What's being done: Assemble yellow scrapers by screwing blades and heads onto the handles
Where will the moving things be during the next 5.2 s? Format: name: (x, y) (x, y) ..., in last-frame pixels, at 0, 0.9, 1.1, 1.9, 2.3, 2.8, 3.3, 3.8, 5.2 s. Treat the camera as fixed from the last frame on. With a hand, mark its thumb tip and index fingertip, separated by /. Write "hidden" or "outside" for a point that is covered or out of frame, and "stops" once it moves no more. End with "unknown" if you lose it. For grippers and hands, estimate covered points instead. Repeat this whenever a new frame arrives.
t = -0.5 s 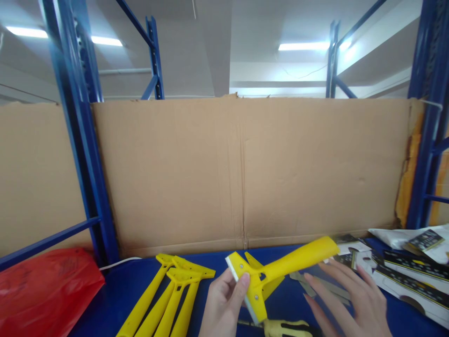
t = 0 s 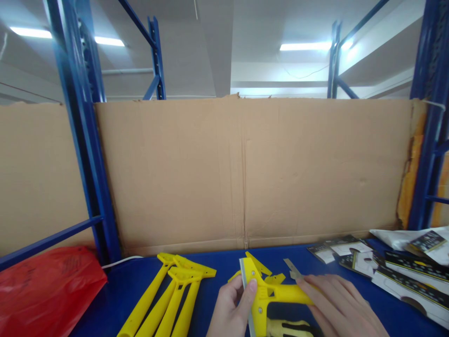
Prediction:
yellow scraper with blade fitted: (291, 294) (324, 276) (328, 277) (340, 280) (341, 281) (338, 281) (355, 288) stops
yellow scraper handle: (188, 306) (188, 306) (188, 306) (188, 306) (181, 313) (174, 321) (167, 328) (171, 327) (237, 309)
left hand: (259, 278)/(267, 285) (238, 263)/(241, 266) (238, 263)/(239, 267) (223, 256)/(221, 256) (209, 264)/(210, 261) (196, 282)/(201, 276) (192, 279)/(199, 274) (195, 286)/(203, 284) (249, 284)/(244, 294)
right hand: (321, 298)/(299, 288) (356, 294)/(331, 280) (360, 296)/(333, 276) (364, 292)/(337, 270) (343, 277)/(332, 262) (338, 279)/(330, 269) (329, 285)/(316, 279) (346, 288)/(318, 276) (318, 281)/(307, 269)

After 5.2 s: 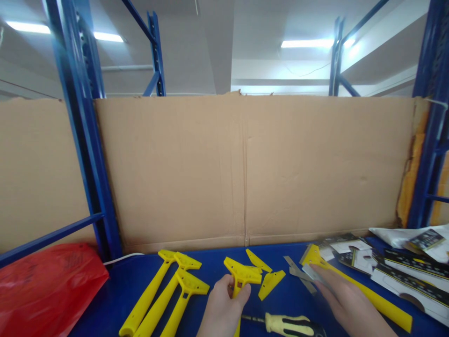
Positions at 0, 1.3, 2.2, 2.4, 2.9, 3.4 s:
yellow scraper handle: (238, 304) (251, 317) (263, 324) (270, 328) (277, 326) (288, 327)
metal scraper blade: (314, 276) (301, 278) (286, 282) (281, 285) stops
left hand: (249, 281)/(244, 290) (263, 278)/(245, 274) (276, 295)/(259, 282) (283, 308)/(271, 290) (288, 315)/(264, 285) (286, 308)/(283, 286)
right hand: (318, 278)/(307, 267) (304, 286)/(295, 270) (296, 287)/(291, 286) (297, 290)/(289, 284) (294, 288)/(293, 293) (286, 284)/(287, 291)

